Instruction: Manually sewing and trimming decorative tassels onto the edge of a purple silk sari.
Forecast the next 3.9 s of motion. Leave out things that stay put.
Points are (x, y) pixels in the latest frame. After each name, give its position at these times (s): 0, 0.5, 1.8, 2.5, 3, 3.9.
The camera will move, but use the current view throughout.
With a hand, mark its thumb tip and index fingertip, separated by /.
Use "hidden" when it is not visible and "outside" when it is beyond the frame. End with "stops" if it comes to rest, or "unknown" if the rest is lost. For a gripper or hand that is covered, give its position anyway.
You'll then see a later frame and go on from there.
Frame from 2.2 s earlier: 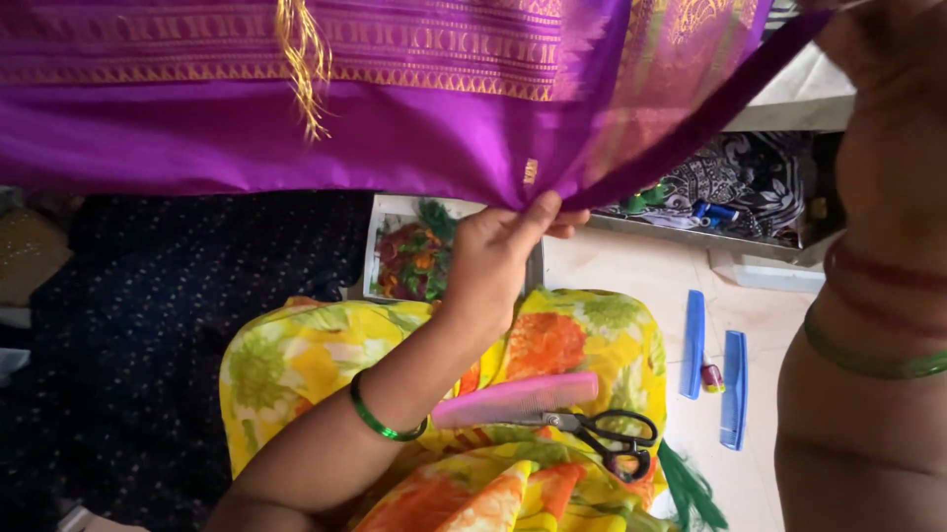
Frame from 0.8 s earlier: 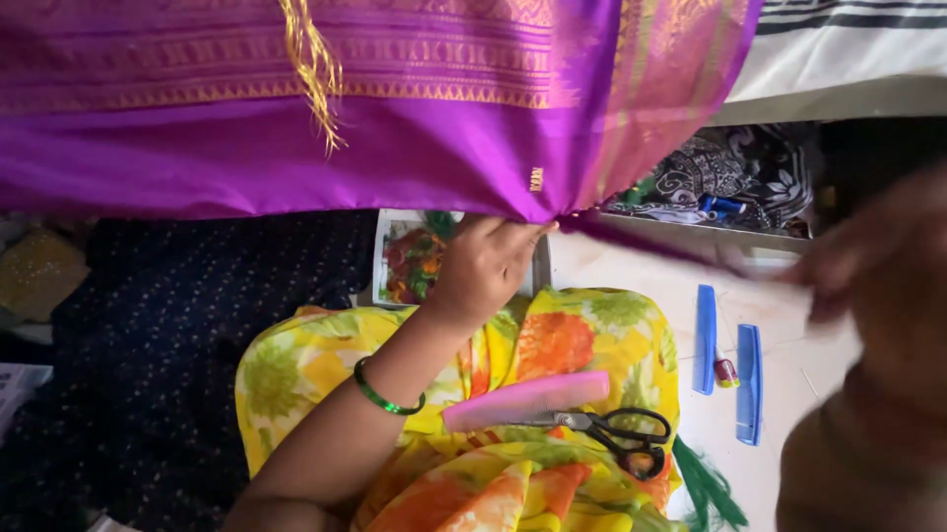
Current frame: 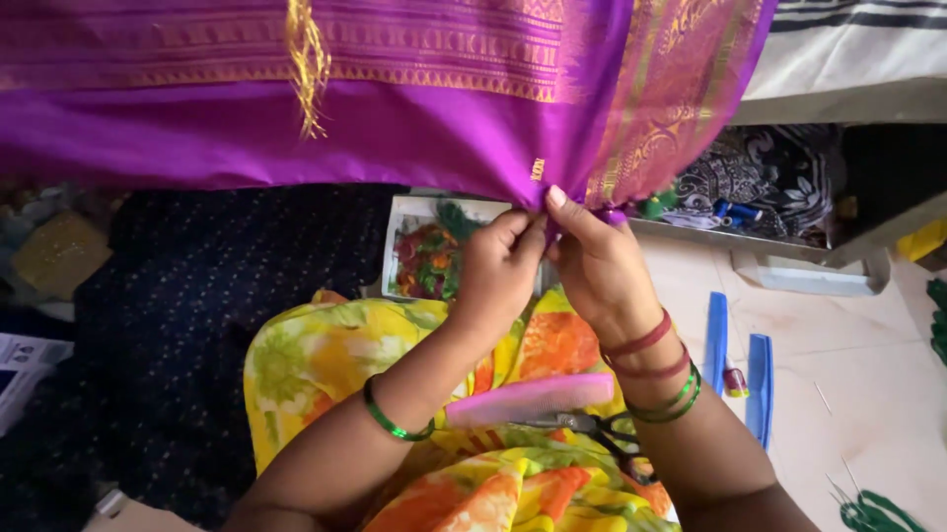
purple silk sari with gold border: (436, 92) (445, 118) (441, 90) stops
purple tassel thread bundle: (550, 229) (544, 254) (540, 240) (529, 249) (541, 232) (552, 241)
pink comb: (530, 399) (530, 399) (641, 285) (667, 225) (644, 261) (523, 403)
left hand: (545, 225)/(555, 233) (557, 203)/(562, 209) (563, 193)/(567, 200) (559, 191)/(559, 204) (558, 192)/(561, 200) (546, 248)/(542, 227)
right hand: (570, 187)/(552, 197) (569, 253)/(568, 243) (632, 270)/(609, 249) (642, 242)/(623, 228) (638, 264)/(613, 247) (573, 198)/(556, 207)

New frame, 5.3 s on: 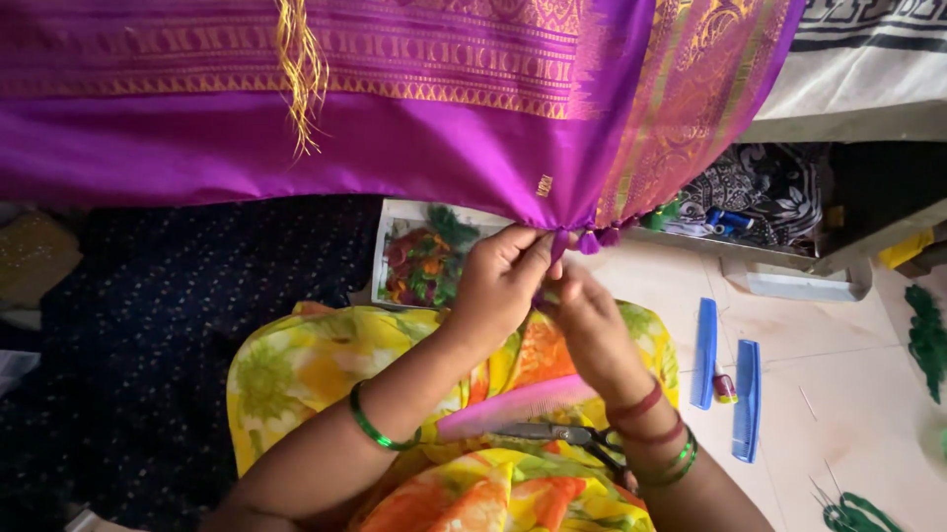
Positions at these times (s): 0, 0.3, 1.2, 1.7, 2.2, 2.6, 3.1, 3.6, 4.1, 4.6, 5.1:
purple silk sari with gold border: (447, 106) (447, 106) (453, 106) (434, 48) (409, 37) (447, 105) (431, 98) (432, 102) (438, 87) (467, 62) (446, 70)
purple tassel thread bundle: (556, 254) (557, 248) (553, 276) (622, 292) (615, 288) (556, 299) (550, 264) (532, 281) (569, 268) hidden hidden
left hand: (554, 240)/(560, 261) (547, 238)/(551, 239) (535, 245)/(547, 222) (595, 130)/(615, 117) (591, 127)/(612, 123) (535, 268)/(539, 266) (558, 233)/(552, 236) (547, 236)/(541, 227) (574, 212)/(583, 221) (589, 191)/(577, 193) (552, 201)/(544, 192)
right hand: (570, 275)/(541, 282) (576, 213)/(568, 204) (582, 234)/(566, 236) (696, 166)/(663, 203) (680, 163)/(651, 194) (575, 256)/(550, 277) (579, 237)/(567, 200) (566, 234)/(545, 229) (596, 259)/(603, 246) (359, 182)/(353, 181) (366, 191)/(344, 165)

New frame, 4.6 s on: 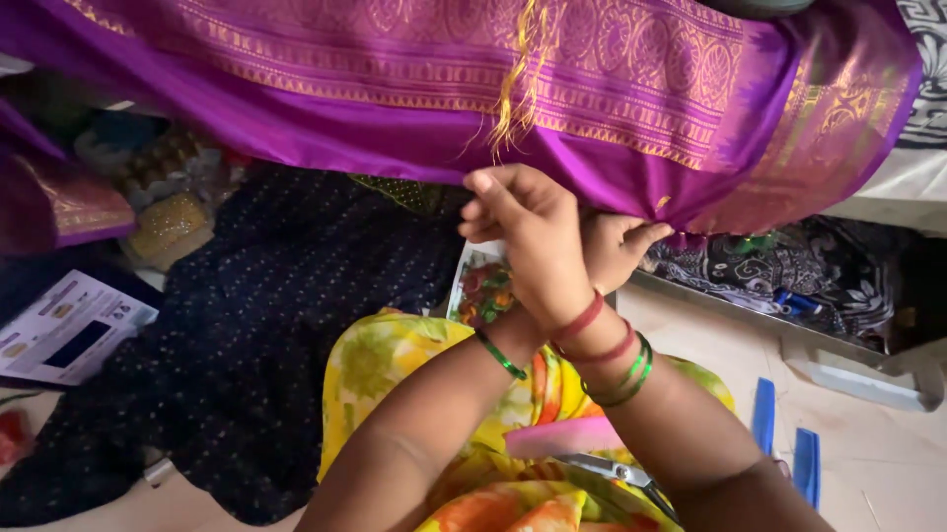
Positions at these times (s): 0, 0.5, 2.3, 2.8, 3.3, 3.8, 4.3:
purple silk sari with gold border: (570, 103) (557, 106) (561, 138) (536, 131) (548, 149) stops
purple tassel thread bundle: hidden hidden hidden (607, 270) (621, 295) stops
single gold thread strand: hidden hidden (593, 229) (632, 244) (609, 277) stops
left hand: (665, 230)/(650, 232) (634, 232)/(626, 223) (618, 278)/(607, 270) (603, 248)/(607, 259) (629, 267)/(630, 281) (626, 259)/(629, 275) (627, 258)/(624, 279)
right hand: (486, 185)/(475, 184) (496, 191)/(477, 168) (616, 306)/(604, 291) (862, 368)/(839, 355) (674, 339)/(674, 307) (629, 335)/(645, 286) (643, 340)/(637, 324)

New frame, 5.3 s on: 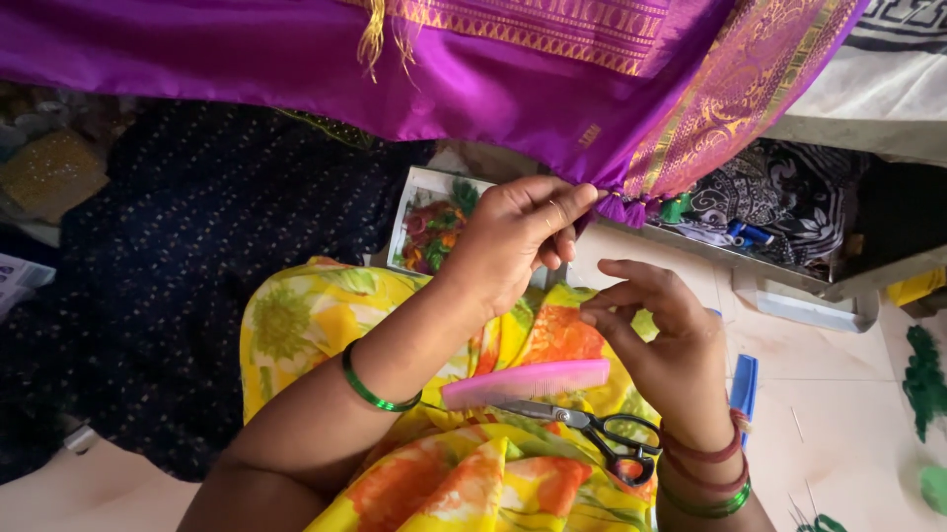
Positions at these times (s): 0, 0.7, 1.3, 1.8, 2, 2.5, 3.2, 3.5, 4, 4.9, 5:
purple silk sari with gold border: (503, 71) (505, 75) (502, 51) (491, 41) (497, 43) (505, 61) (499, 44) (509, 54) stops
purple tassel thread bundle: (579, 226) (578, 233) hidden hidden hidden (544, 259) hidden hidden hidden (591, 224) (586, 226)
single gold thread strand: (568, 219) (572, 223) (587, 201) (565, 176) (561, 176) (571, 221) (573, 181) (591, 208) (590, 207) (601, 205) (598, 204)
left hand: (583, 195)/(585, 212) (588, 203)/(589, 219) (585, 211)/(582, 207) (566, 190)/(568, 188) (573, 195)/(573, 172) (576, 213)/(579, 210) (567, 199)/(565, 185) (582, 211)/(577, 206) (578, 209)/(576, 203) (596, 208)/(592, 201) (592, 210)/(582, 200)
right hand: (593, 313)/(607, 266) (608, 332)/(613, 277) (608, 192)/(588, 175) (548, 165)/(557, 158) (575, 152)/(581, 148) (606, 217)/(604, 194) (586, 161)/(577, 162) (605, 191)/(601, 159) (627, 231)/(604, 217) (619, 201)/(620, 197) (615, 201)/(612, 200)

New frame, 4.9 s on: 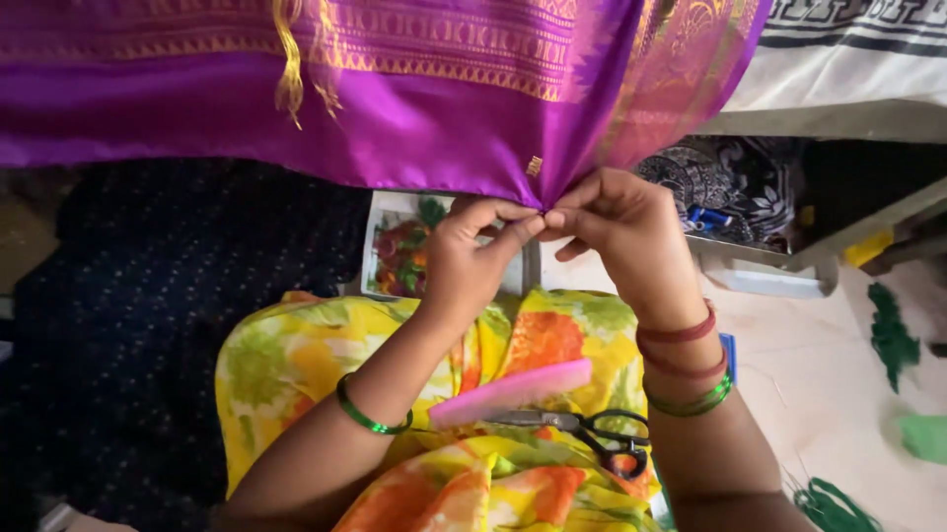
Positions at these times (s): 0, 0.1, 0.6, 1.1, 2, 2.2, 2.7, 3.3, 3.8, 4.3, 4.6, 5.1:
purple silk sari with gold border: (441, 89) (434, 89) (422, 89) (422, 89) (423, 90) (422, 92) (421, 93) (419, 94) (422, 96) (451, 128) (450, 123) (436, 96)
purple tassel thread bundle: (534, 236) (530, 239) (509, 250) (504, 251) (497, 247) (496, 243) (496, 231) hidden hidden hidden hidden hidden
single gold thread strand: (542, 217) (539, 216) (524, 215) (521, 206) (535, 217) (549, 223) (543, 221) (537, 224) (539, 230) (545, 234) stops
left hand: (538, 221)/(533, 213) (533, 222)/(523, 214) (510, 193)/(506, 212) (502, 193)/(495, 198) (536, 230)/(526, 225) (541, 231)/(535, 218) (533, 229)/(528, 225) (529, 233)/(528, 225) (532, 236)/(525, 232) stops
right hand: (557, 212)/(558, 208) (554, 212)/(551, 211) (544, 214)/(542, 218) (540, 219)/(543, 220) (544, 211)/(554, 214) (554, 232)/(554, 220) (566, 211)/(562, 197) (555, 220)/(548, 206) (559, 233)/(558, 223) (558, 235)/(556, 228) (566, 233)/(567, 224) (568, 231)/(569, 219)

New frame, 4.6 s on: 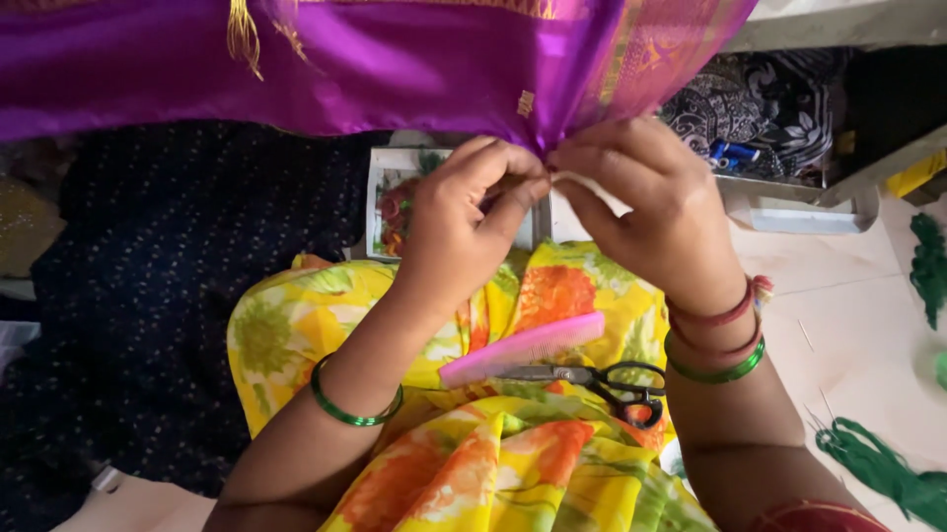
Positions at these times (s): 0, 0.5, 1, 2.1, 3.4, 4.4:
purple silk sari with gold border: (432, 56) (412, 23) (403, 1) (409, 13) (396, 5) (408, 11)
purple tassel thread bundle: hidden hidden (527, 170) (518, 208) stops
single gold thread strand: (550, 174) (550, 179) (546, 168) (540, 163) (516, 119) (574, 159)
left hand: (539, 184)/(533, 177) (536, 188)/(530, 181) (551, 208)/(545, 195) (508, 174)/(510, 153) (516, 164)/(516, 165) (546, 181)/(538, 171)
right hand: (570, 177)/(570, 166) (571, 174)/(572, 160) (569, 164)/(578, 160) (568, 173)/(570, 159) (540, 160)/(546, 123) (605, 157)/(610, 136)

